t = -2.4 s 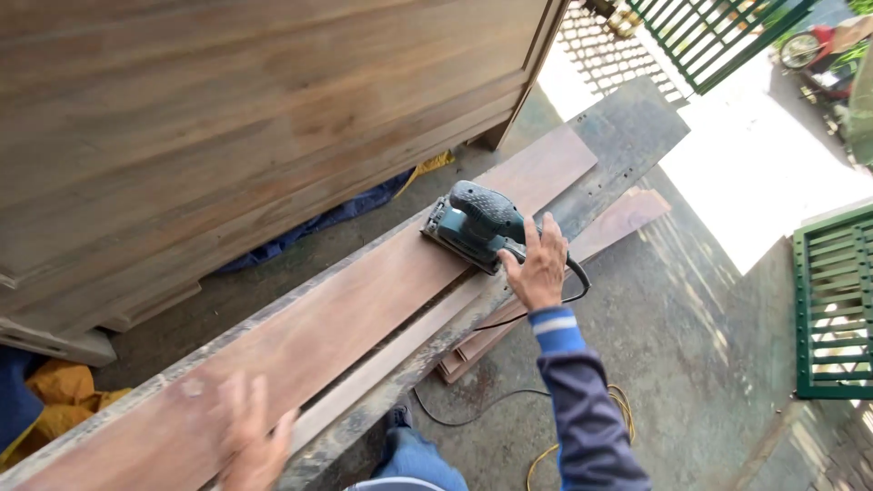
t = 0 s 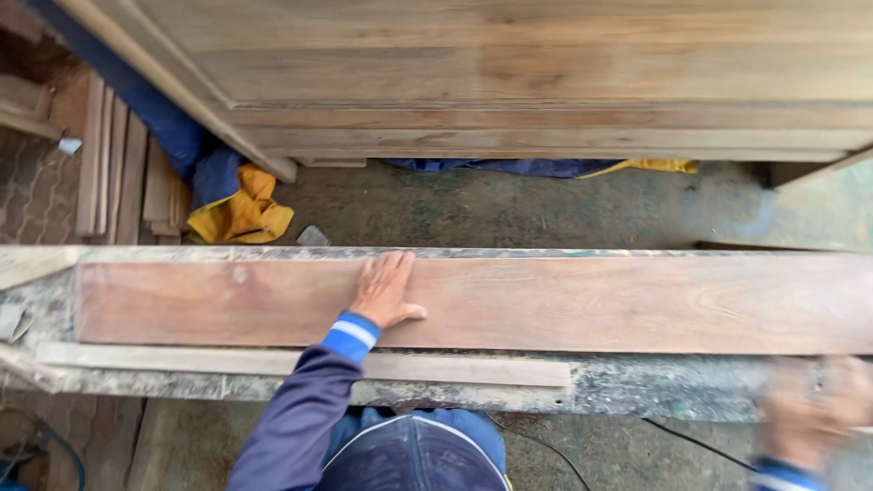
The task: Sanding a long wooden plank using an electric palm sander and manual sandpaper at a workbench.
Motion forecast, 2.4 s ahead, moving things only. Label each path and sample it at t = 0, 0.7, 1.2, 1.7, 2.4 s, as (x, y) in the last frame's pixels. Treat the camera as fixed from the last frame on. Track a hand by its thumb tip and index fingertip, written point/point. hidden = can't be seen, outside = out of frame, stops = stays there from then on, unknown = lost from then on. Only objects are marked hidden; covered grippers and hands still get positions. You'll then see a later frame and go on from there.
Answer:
long wide reddish wooden plank: (511, 303) (473, 325) (462, 346) (439, 411) (265, 432)
left hand: (425, 314)/(410, 251) (469, 314)/(453, 272) (446, 347)/(432, 320) (445, 423)/(416, 400) outside/(256, 477)

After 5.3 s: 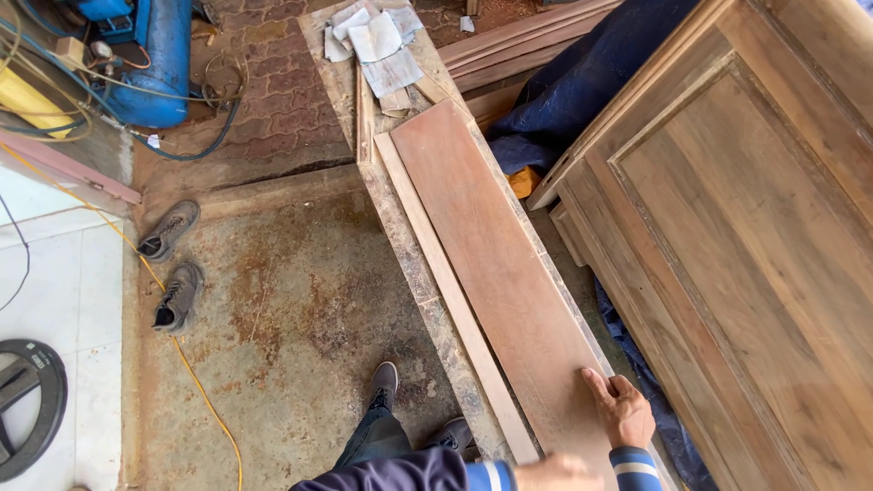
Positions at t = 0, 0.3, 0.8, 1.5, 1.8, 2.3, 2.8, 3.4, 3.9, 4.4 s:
long wide reddish wooden plank: (566, 402) (579, 424) (587, 389) (562, 385) (524, 360) (549, 378) stops
right hand: (589, 372)/(605, 395) (589, 377)/(610, 389) (592, 392)/(618, 383) (600, 400)/(645, 397) outside outside outside outside outside outside

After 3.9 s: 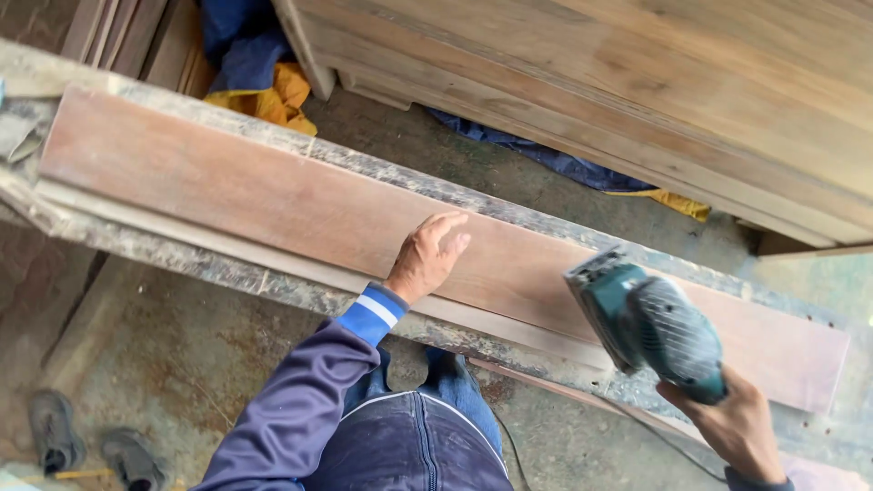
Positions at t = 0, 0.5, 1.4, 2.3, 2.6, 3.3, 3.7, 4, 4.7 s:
teal electric palm sander: (644, 321) (546, 312) (464, 256) (544, 254) (560, 261) (380, 216) (293, 196) (287, 192) (386, 268)
left hand: (465, 239)/(461, 220) (543, 277)/(536, 247) (483, 226)/(457, 235) (576, 212)/(546, 221) (591, 235)/(566, 235) (383, 154)/(371, 178) (288, 128)/(278, 154) (284, 132)/(273, 152) (399, 234)/(373, 237)
right hand: (666, 387)/(686, 378) (577, 355)/(586, 319) (496, 294)/(504, 261) (579, 298)/(599, 281) (591, 311)/(613, 298) (414, 256)/(427, 231) (320, 235)/(335, 209) (315, 233)/(332, 204) (411, 321)/(433, 298)

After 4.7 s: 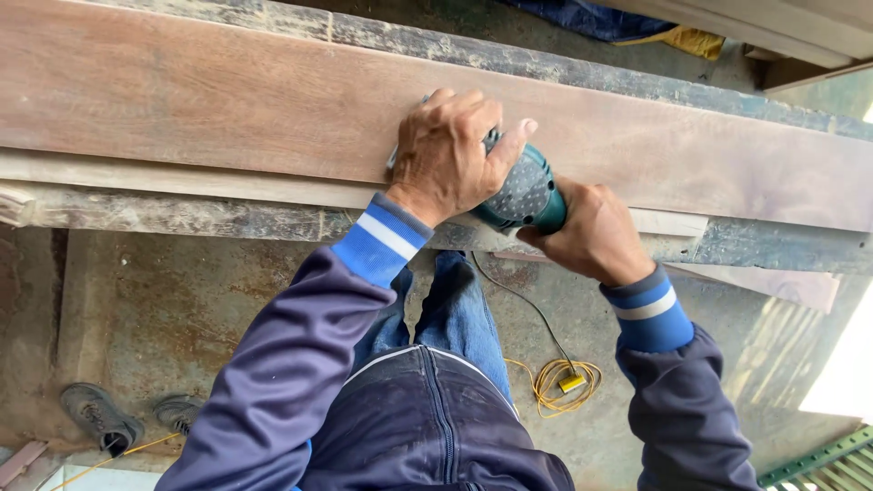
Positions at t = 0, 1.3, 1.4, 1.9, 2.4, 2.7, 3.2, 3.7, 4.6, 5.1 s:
teal electric palm sander: (494, 177) (487, 165) (503, 159) (495, 117) (303, 81) (122, 50) outside (143, 30) (435, 127) (158, 99)
left hand: (528, 128)/(483, 140) (517, 128)/(489, 116) (540, 120)/(510, 110) (534, 27)/(500, 52) outside/(275, 17) outside outside outside (436, 37)/(420, 62) outside/(99, 36)
right hand: (523, 234)/(540, 203) (527, 212)/(543, 187) (544, 207)/(562, 186) (530, 170)/(549, 145) (360, 137)/(375, 101) (204, 103)/(217, 63) outside (208, 96)/(227, 51) (479, 180)/(493, 148) (229, 145)/(242, 101)

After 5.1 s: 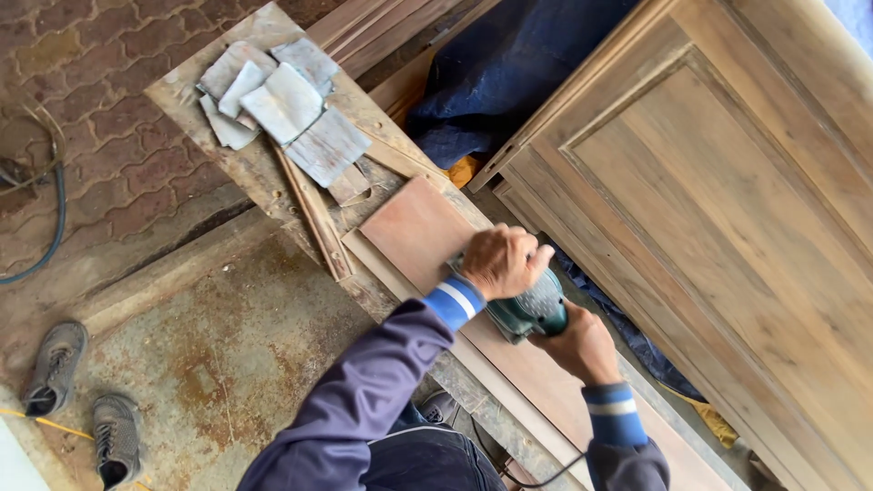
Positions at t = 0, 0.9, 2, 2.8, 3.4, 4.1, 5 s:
teal electric palm sander: (518, 293) (476, 254) (636, 421) (409, 246) (416, 215) (409, 209) (420, 188)
left hand: (549, 245)/(525, 258) (497, 198)/(476, 221) (693, 407)/(659, 406) (415, 191)/(406, 205) (424, 158)/(408, 180) (417, 153)/(406, 171) (430, 133)/(416, 153)
right hand: (529, 335)/(548, 316) (485, 297)/(503, 273) (647, 473)/(665, 460) (431, 284)/(449, 263) (429, 255)/(448, 235) (426, 251)/(447, 233) (432, 232)/(454, 212)

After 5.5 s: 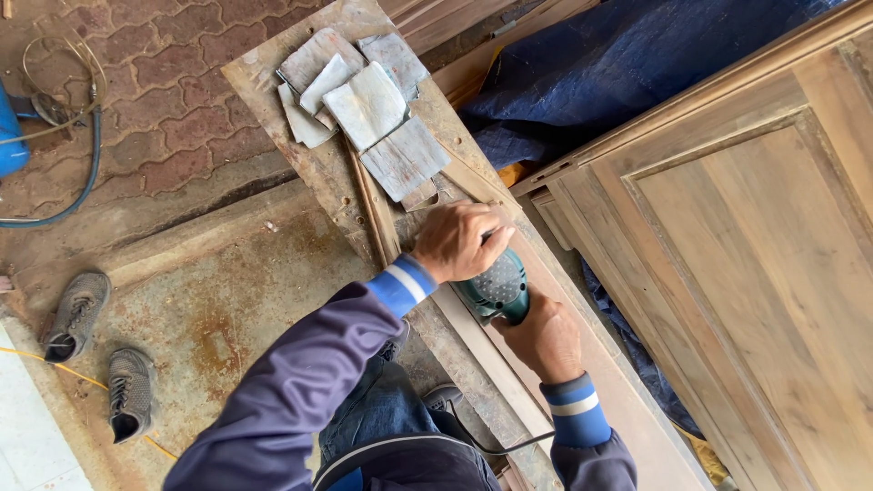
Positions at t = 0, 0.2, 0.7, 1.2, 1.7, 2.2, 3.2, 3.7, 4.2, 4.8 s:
teal electric palm sander: (487, 276) (527, 293) (629, 401) (624, 401) (556, 300) (531, 248) (666, 444) (587, 359) (502, 255) (483, 279)
left hand: (508, 227)/(488, 240) (562, 247)/(534, 266) (688, 385)/(653, 388) (687, 388)/(655, 389) (602, 255)/(576, 266) (570, 190)/(549, 204) (740, 442)/(707, 436) (638, 325)/(608, 332) (537, 199)/(513, 212) (514, 230)/(495, 236)
right hand: (493, 320)/(513, 299) (526, 340)/(547, 321) (624, 455)/(644, 446) (624, 458)/(640, 449) (563, 346)/(578, 341) (536, 296)/(551, 283) outside (593, 407)/(611, 392) (507, 300)/(527, 284) (490, 324)/(512, 308)

